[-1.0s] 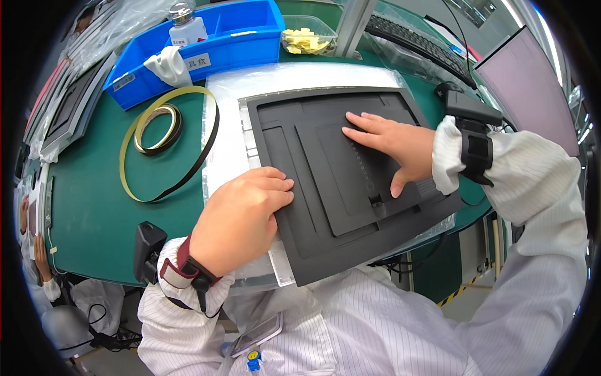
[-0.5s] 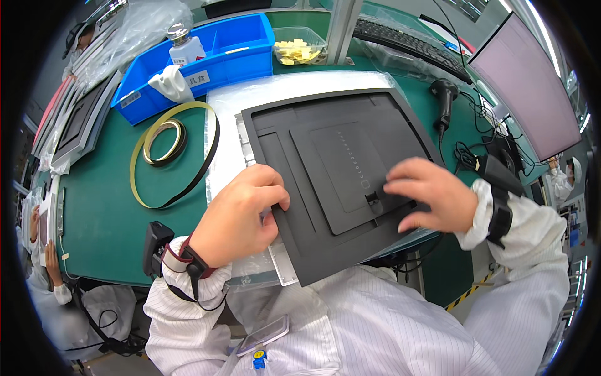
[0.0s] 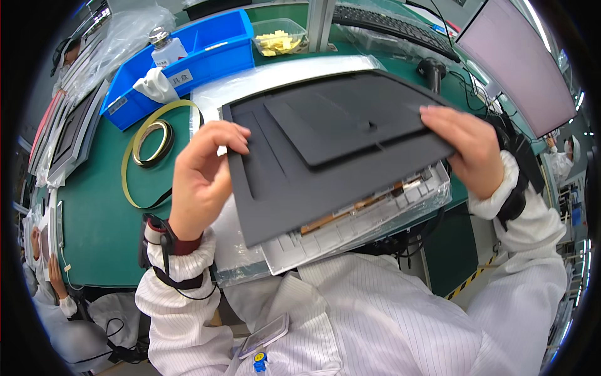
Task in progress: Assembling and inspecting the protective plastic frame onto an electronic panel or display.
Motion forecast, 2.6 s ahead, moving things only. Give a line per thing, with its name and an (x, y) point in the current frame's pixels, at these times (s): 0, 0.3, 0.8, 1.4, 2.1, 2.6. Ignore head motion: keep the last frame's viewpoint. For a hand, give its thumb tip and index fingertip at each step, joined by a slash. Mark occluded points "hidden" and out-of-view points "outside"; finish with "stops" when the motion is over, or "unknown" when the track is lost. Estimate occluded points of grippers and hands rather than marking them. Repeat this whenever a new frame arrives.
black plastic back cover: (336, 136) (335, 119) (332, 109) (327, 101) stops
left hand: (229, 165)/(242, 151) (224, 146)/(238, 123) (217, 134)/(228, 107) (212, 130)/(224, 98) (216, 143)/(220, 99) (233, 154)/(227, 102)
right hand: (447, 139)/(429, 115) (451, 116)/(430, 96) (447, 108)/(429, 90) (440, 106)/(428, 89) unknown

